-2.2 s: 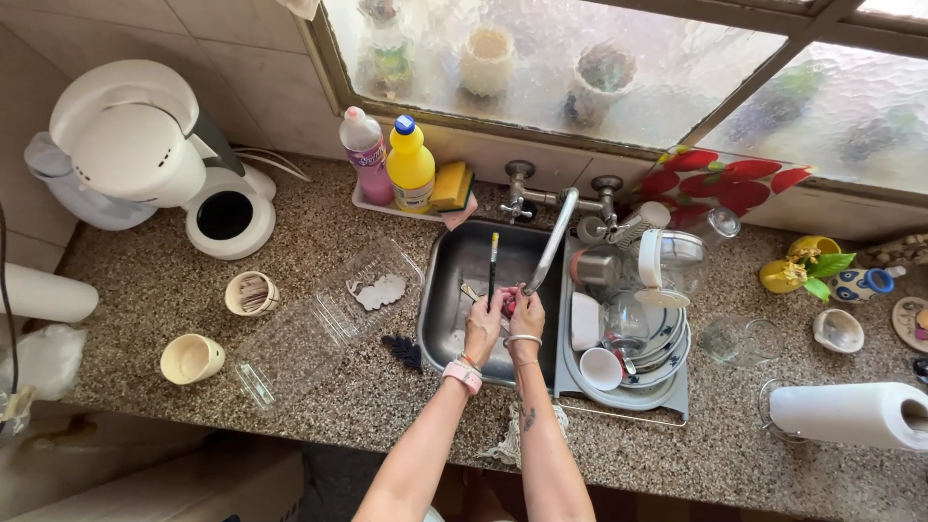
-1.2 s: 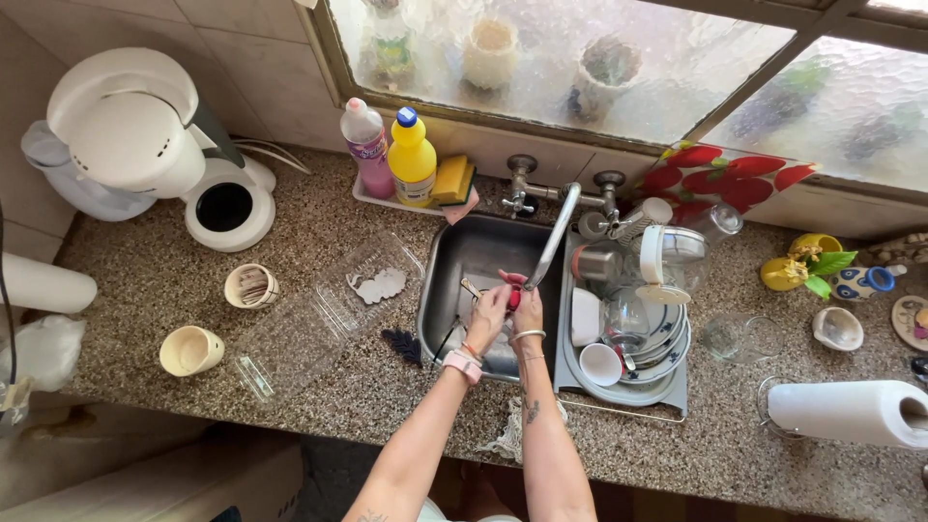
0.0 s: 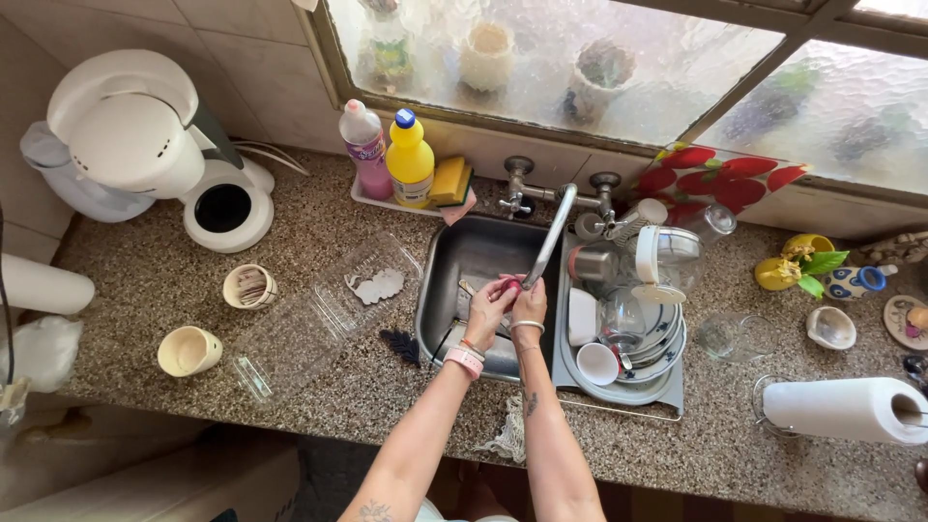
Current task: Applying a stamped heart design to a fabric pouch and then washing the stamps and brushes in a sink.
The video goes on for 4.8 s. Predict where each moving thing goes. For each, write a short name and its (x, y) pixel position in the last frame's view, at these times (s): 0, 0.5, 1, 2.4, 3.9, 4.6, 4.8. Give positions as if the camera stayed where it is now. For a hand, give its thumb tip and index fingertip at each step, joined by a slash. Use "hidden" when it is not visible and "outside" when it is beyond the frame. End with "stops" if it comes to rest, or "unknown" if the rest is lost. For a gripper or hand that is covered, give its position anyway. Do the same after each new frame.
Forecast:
left hand: (515, 291)/(517, 295) (517, 281)/(518, 285) (512, 281)/(513, 284) (510, 295)/(503, 283) (493, 277)/(509, 274) stops
right hand: (520, 275)/(511, 272) (504, 296)/(511, 271) (529, 285)/(541, 264) (533, 297)/(547, 284) (503, 303)/(503, 305) (500, 315)/(500, 288) (488, 324)/(485, 296)

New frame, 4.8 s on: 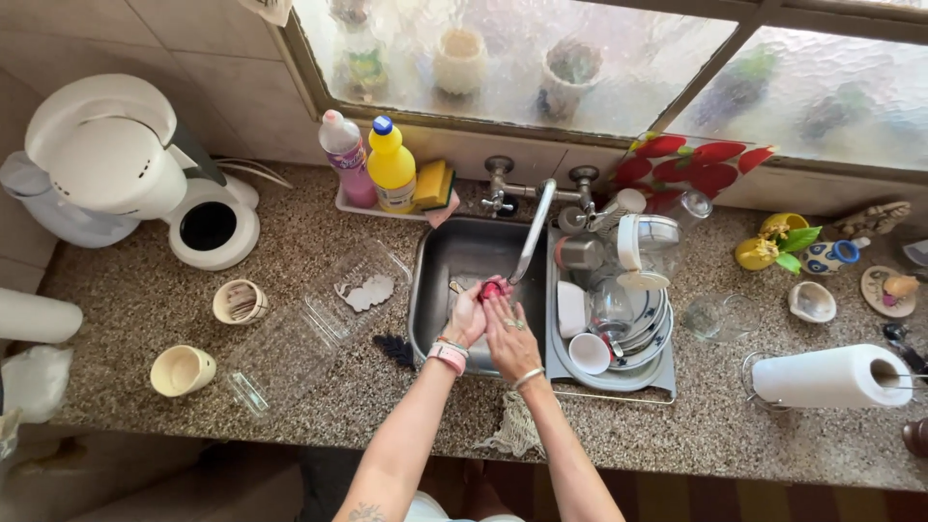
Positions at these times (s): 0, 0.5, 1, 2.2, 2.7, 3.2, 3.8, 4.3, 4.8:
left hand: (482, 279)/(500, 274) (486, 279)/(505, 276) (487, 280)/(503, 279) (505, 290)/(507, 292) (501, 288)/(503, 290) (503, 293)/(505, 275) (502, 290)/(496, 264) (507, 292)/(507, 273) (509, 291)/(504, 277)
right hand: (486, 325)/(481, 297) (491, 307)/(489, 281) (498, 323)/(490, 301) (501, 295)/(503, 284) (503, 286)/(502, 278) (514, 283)/(520, 270) (511, 280)/(514, 275) stops

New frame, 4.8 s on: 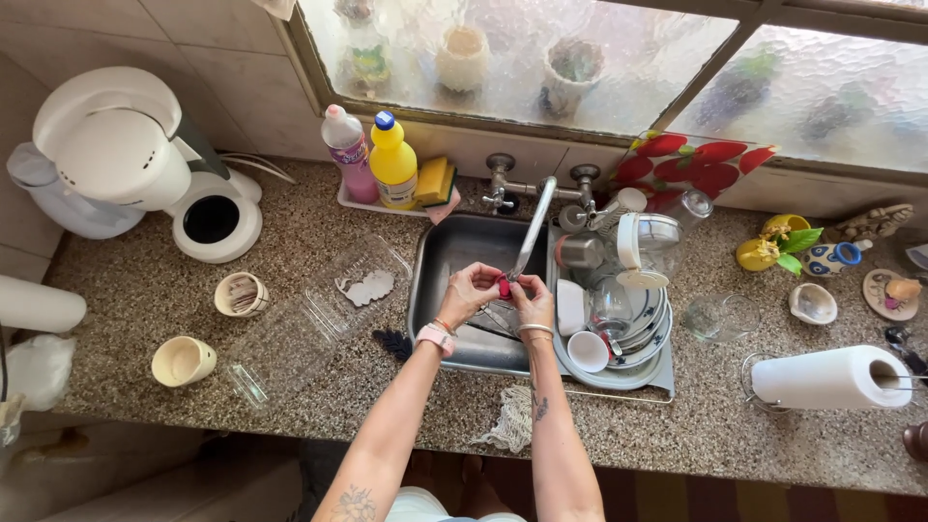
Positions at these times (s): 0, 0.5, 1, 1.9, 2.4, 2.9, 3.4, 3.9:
left hand: (506, 286)/(502, 272) (509, 285)/(503, 265) (499, 292)/(499, 270) (508, 284)/(505, 277) (509, 289)/(505, 283) (505, 280)/(505, 268) (498, 268)/(501, 261) (461, 320)/(460, 315)
right hand: (509, 280)/(515, 276) (506, 274)/(509, 268) (499, 281)/(496, 267) (499, 280)/(504, 264) (500, 270)/(498, 269) (493, 278)/(506, 265) (499, 276)/(508, 262) (494, 262)/(498, 268)

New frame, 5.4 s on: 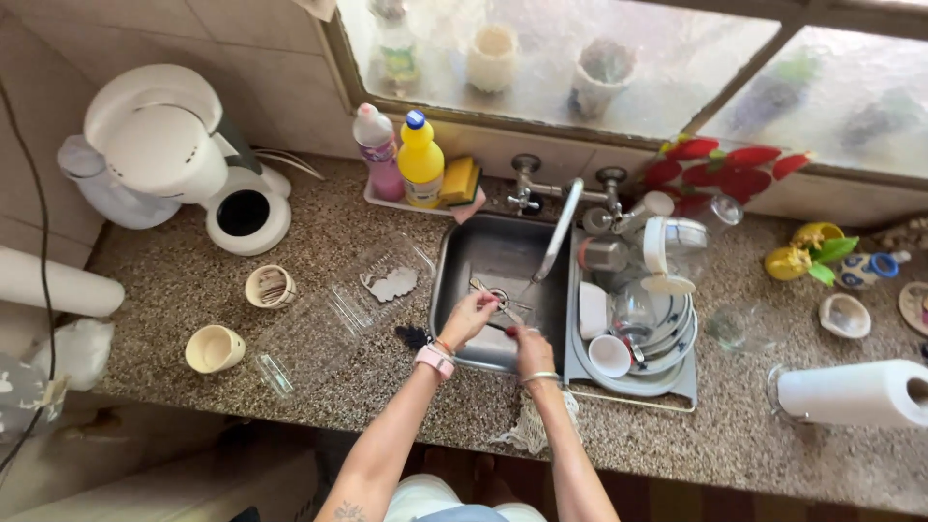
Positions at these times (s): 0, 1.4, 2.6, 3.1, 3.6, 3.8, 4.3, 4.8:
round red stamp: (510, 331) (682, 368) hidden hidden hidden (451, 310) (376, 372) (365, 379)
white paper towel sheet: hidden hidden hidden (675, 379) (624, 348) (512, 354) (364, 362) (378, 372)
left hand: (500, 302)/(501, 298) (703, 386)/(724, 396) (825, 412)/(880, 367) (700, 437)/(699, 419) (631, 360)/(616, 337) (493, 335)/(481, 314) (368, 378)/(343, 357) (374, 397)/(361, 366)
right hand: (516, 334)/(505, 329) (750, 393)/(766, 379) (912, 374)/outside (910, 366)/outside (642, 372)/(647, 365) (535, 362)/(538, 353) (384, 393)/(387, 347) (390, 377)/(388, 362)

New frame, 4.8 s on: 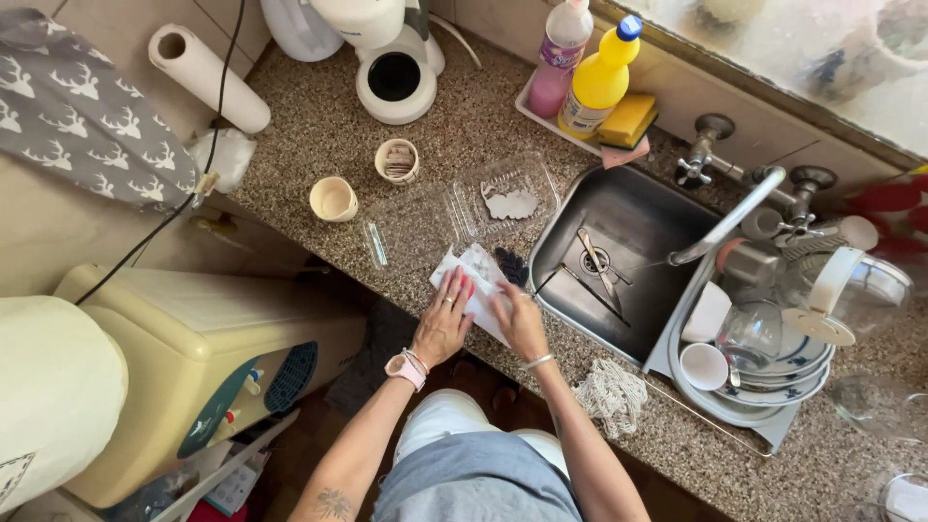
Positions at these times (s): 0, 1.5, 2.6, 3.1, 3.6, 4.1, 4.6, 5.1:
black leaf-shaped stamp: (512, 265) (615, 269) (630, 272) (634, 271) (626, 243) (620, 244) (632, 261) (625, 258)
left hand: (475, 311)/(473, 277) (636, 259)/(640, 253) (651, 283)/(651, 262) (664, 262)/(653, 257) (629, 233)/(647, 237) (629, 232)/(647, 247) (641, 242)/(648, 243) (645, 260)/(643, 250)
right hand: (490, 298)/(492, 283) (639, 259)/(637, 264) (660, 258)/(654, 259) (657, 269)/(656, 267) (629, 252)/(642, 235) (622, 267)/(625, 260) (677, 253)/(680, 245) (636, 245)/(642, 238)

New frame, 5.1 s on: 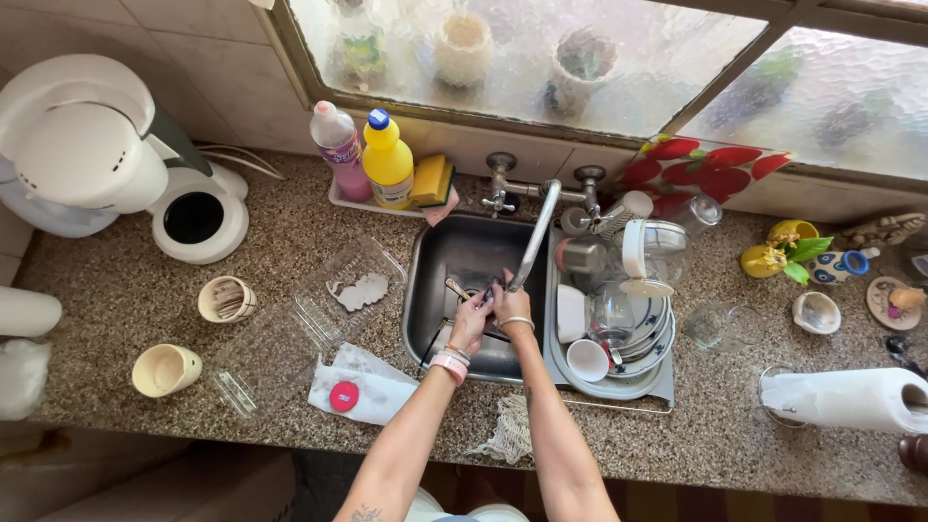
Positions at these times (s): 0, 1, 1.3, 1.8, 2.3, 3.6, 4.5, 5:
black leaf-shaped stamp: (489, 294) (497, 294) (491, 297) (500, 304) (498, 306) (489, 313) (492, 313) (492, 304)
left hand: (500, 293)/(496, 284) (504, 309)/(495, 284) (479, 285)/(480, 277) (494, 277)/(498, 275) (496, 281)/(506, 286) (481, 298)/(490, 280) (500, 286)/(498, 275) (501, 289)/(497, 302)
right hand: (484, 285)/(487, 276) (483, 282)/(492, 268) (504, 281)/(514, 282) (496, 299)/(513, 296) (490, 304)/(497, 301) (490, 291)/(490, 285) (496, 295)/(492, 289) (498, 286)/(496, 277)

